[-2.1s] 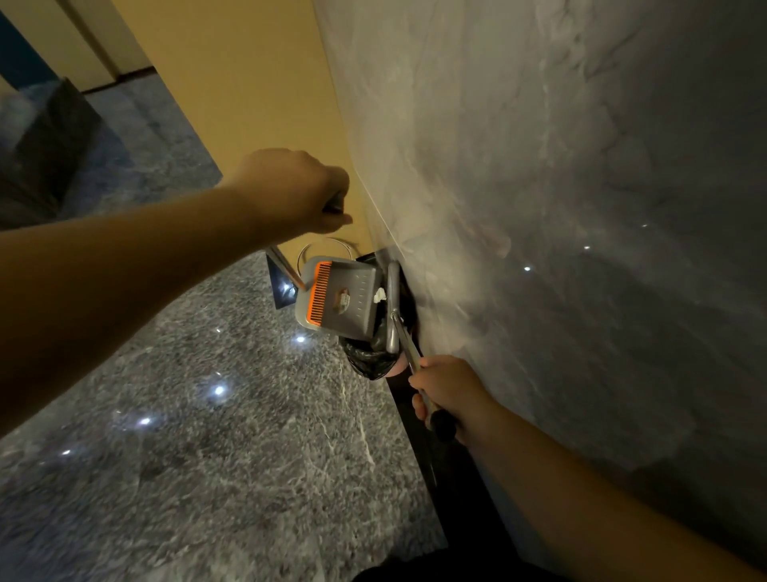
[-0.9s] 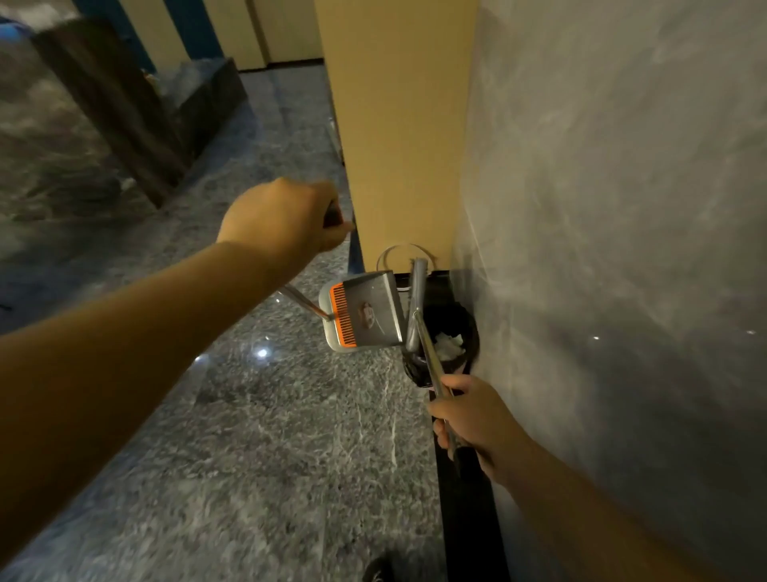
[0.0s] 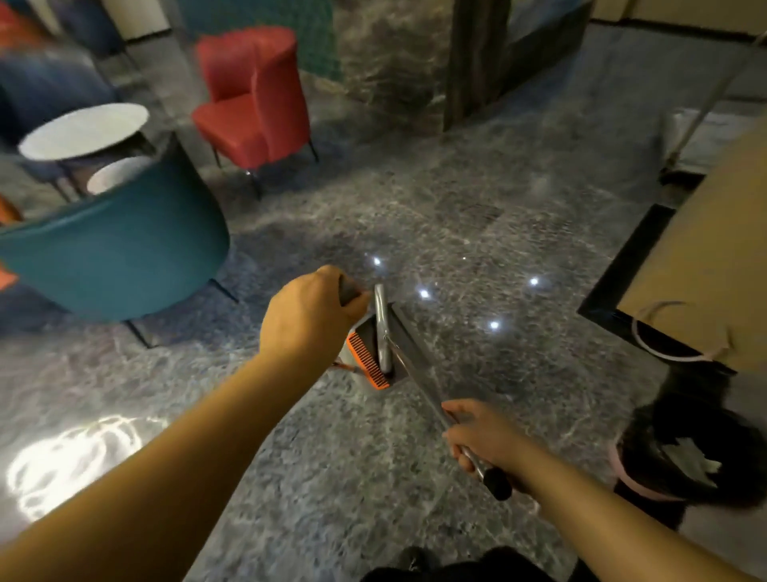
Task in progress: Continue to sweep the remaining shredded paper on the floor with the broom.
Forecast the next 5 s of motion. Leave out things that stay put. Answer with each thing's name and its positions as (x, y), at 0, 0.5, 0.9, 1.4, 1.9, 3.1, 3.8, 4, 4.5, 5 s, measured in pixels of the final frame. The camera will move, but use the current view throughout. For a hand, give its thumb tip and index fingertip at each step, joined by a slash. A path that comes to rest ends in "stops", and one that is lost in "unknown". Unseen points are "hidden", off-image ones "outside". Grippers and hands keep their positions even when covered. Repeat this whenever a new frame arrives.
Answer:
gray dustpan with orange comb: (376, 352) (269, 351) (205, 347) (26, 414) outside outside outside outside outside outside
gray broom: (391, 343) (282, 346) (218, 356) (70, 417) outside outside outside outside outside outside
left hand: (362, 291)/(339, 305) (242, 303)/(235, 302) (155, 317)/(144, 318) outside outside outside outside outside outside outside
right hand: (448, 435)/(440, 407) (357, 385)/(341, 373) (301, 371)/(285, 366) (175, 412)/(164, 411) (46, 434)/(51, 429) outside outside outside outside outside

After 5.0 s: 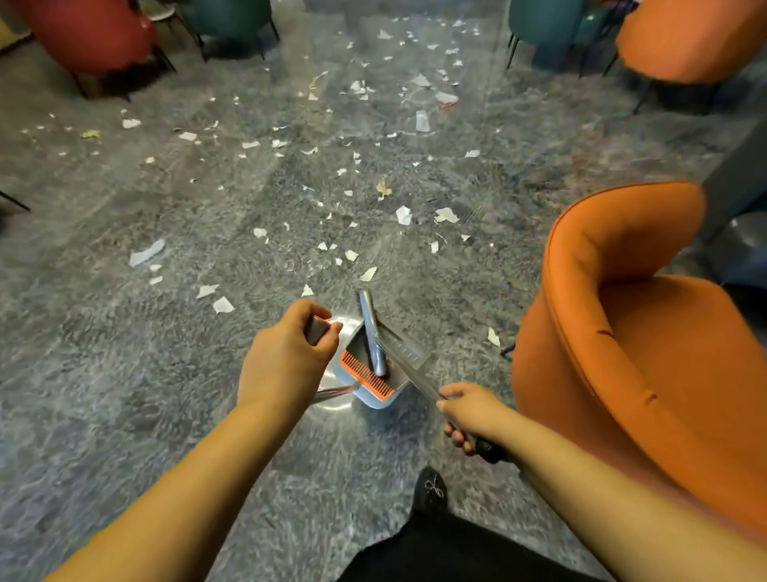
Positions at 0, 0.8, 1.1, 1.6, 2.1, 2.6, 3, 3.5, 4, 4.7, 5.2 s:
gray dustpan with orange comb: (379, 366) (392, 149) (413, 104) (441, 48) (431, 11) outside outside outside outside outside outside
gray broom: (382, 346) (403, 178) (422, 135) (443, 84) (433, 43) (442, 14) outside outside outside outside outside
left hand: (338, 327)/(327, 322) (375, 118)/(369, 113) (401, 77)/(395, 74) (428, 28)/(425, 24) outside outside outside outside outside outside outside
right hand: (441, 402)/(437, 390) (435, 209)/(436, 209) (451, 161)/(451, 164) (468, 100)/(468, 105) (451, 55)/(452, 62) (457, 25)/(459, 31) outside outside outside outside outside

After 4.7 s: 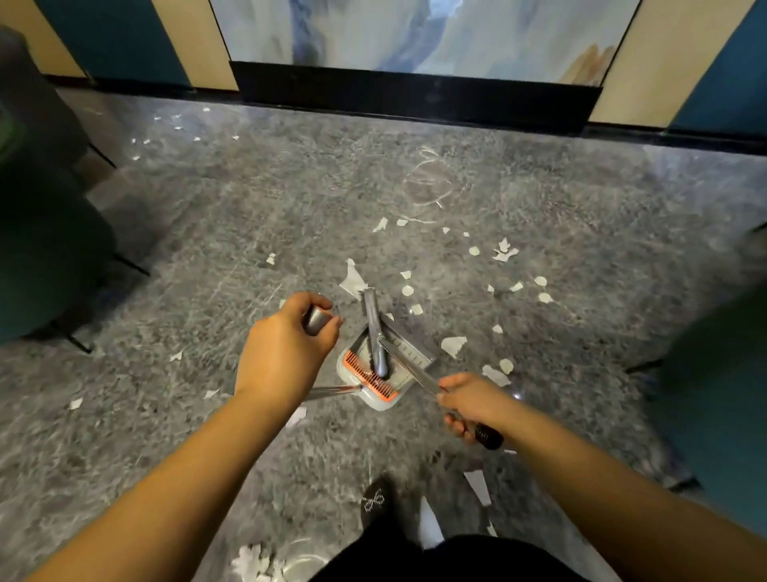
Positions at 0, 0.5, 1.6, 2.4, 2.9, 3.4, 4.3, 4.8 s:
gray dustpan with orange comb: (381, 366) (336, 197) (218, 49) (178, 9) (164, 5) (168, 13) stops
gray broom: (385, 344) (344, 209) (229, 76) (186, 34) (173, 22) (184, 22) (192, 40) (188, 45)
left hand: (336, 320)/(328, 310) (304, 168)/(297, 159) (194, 35)/(188, 31) (157, 1)/outside outside (156, 8)/(151, 6) (157, 13)/(153, 13) (156, 12)/(154, 13)
right hand: (437, 395)/(436, 380) (381, 242)/(382, 246) (259, 88)/(259, 92) (213, 42)/(212, 46) (197, 27)/(198, 32) (203, 26)/(203, 29) (212, 41)/(211, 44) (209, 42)/(209, 47)

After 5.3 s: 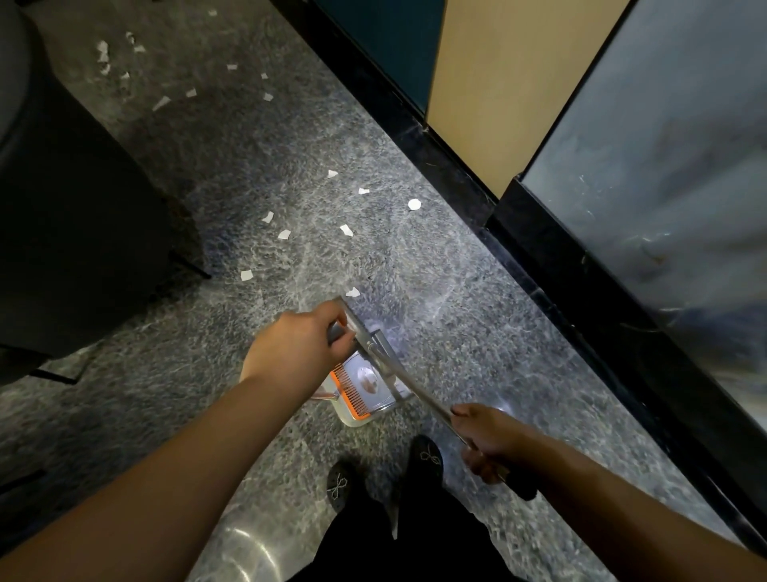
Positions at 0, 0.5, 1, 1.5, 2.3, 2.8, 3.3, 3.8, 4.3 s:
gray dustpan with orange comb: (362, 383) (282, 361) (268, 266) (267, 229) (142, 219) (114, 177) (98, 148) (94, 171) (86, 190)
gray broom: (379, 354) (352, 299) (341, 223) (293, 241) (205, 158) (189, 115) (194, 124) (154, 184) (148, 177)
left hand: (351, 330)/(339, 321) (218, 316)/(205, 309) (238, 201)/(224, 205) (223, 196)/(210, 198) (43, 192)/(33, 197) (47, 136)/(35, 146) (48, 115)/(35, 125) (41, 134)/(30, 144) (18, 152)/(5, 159)
right hand: (459, 419)/(447, 426) (416, 366)/(415, 373) (392, 258)/(394, 263) (367, 250)/(366, 249) (277, 171)/(276, 175) (249, 128)/(245, 128) (244, 124)/(246, 134) (220, 182)/(214, 177) (221, 184)/(217, 185)

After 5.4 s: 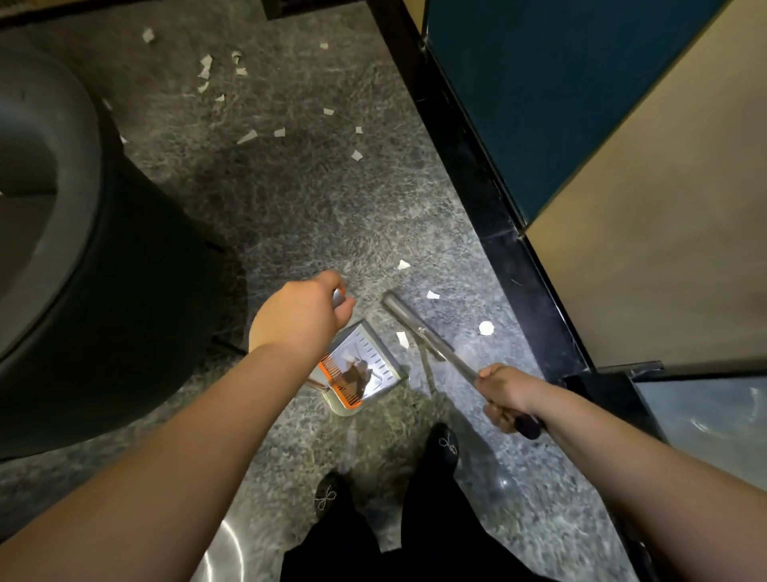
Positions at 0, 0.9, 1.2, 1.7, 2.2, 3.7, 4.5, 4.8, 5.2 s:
gray dustpan with orange comb: (357, 368) (469, 326) (481, 317) (407, 273) (341, 248) (315, 40) outside outside outside
gray broom: (424, 332) (539, 283) (572, 291) (480, 261) (398, 241) (360, 62) outside outside outside
round white paper scrap: (485, 328) (485, 328) (485, 328) (443, 310) hidden hidden hidden hidden hidden
left hand: (352, 294)/(338, 293) (453, 258)/(438, 254) (446, 240)/(434, 237) (374, 210)/(361, 207) (323, 168)/(310, 170) outside outside outside outside
right hand: (483, 387)/(481, 392) (596, 359)/(604, 369) (619, 356)/(627, 356) (519, 311)/(516, 309) (440, 280)/(437, 287) (415, 105)/(406, 110) outside outside outside

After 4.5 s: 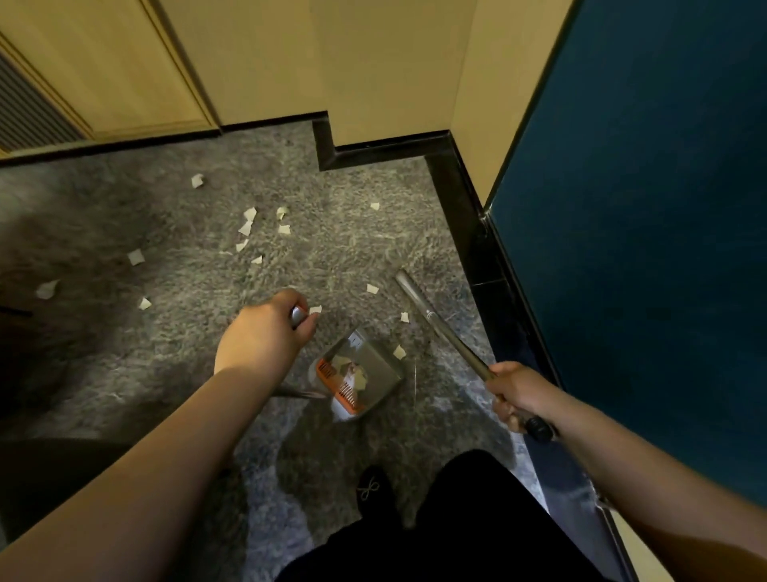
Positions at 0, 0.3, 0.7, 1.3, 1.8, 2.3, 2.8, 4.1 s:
gray dustpan with orange comb: (356, 376) (354, 334) (370, 287) (368, 298) (358, 331) (319, 341) (229, 287) (183, 238)
gray broom: (433, 318) (421, 263) (397, 233) (398, 275) (371, 329) (346, 279) (287, 232) (217, 218)
long triangular paper scrap: (279, 313) (279, 313) (279, 313) (279, 313) (279, 313) (279, 313) (279, 313) (173, 221)
left hand: (313, 318)/(303, 317) (316, 284)/(307, 284) (334, 263)/(324, 264) (324, 272)/(313, 274) (319, 302)/(307, 303) (235, 321)/(223, 329) (156, 253)/(147, 260) (111, 223)/(102, 228)
right hand: (489, 387)/(487, 381) (475, 311)/(474, 306) (447, 248)/(441, 248) (457, 290)/(456, 293) (442, 327)/(433, 327) (410, 292)/(404, 288) (336, 231)/(332, 232) (279, 217)/(278, 219)

